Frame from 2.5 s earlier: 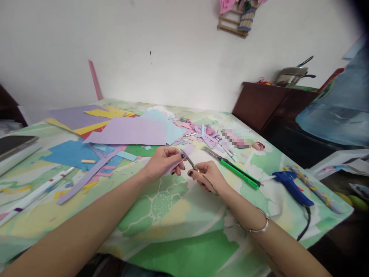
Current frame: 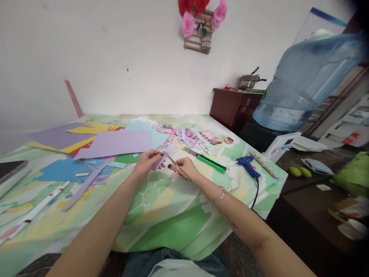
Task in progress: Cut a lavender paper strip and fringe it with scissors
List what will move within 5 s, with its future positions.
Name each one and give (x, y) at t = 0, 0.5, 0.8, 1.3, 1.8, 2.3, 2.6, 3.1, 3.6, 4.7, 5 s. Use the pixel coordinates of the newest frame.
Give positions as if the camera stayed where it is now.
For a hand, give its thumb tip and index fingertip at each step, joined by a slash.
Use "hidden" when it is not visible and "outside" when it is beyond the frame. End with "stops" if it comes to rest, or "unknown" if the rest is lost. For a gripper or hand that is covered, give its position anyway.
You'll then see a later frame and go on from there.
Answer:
metal scissors: (175, 164) (175, 163) (175, 165) (177, 168) (178, 170) stops
right hand: (168, 166)/(178, 173) (169, 166)/(176, 173) (168, 166)/(175, 172) (171, 169)/(179, 177) (171, 172)/(179, 179) (169, 173)/(175, 180) (168, 174)/(176, 181) stops

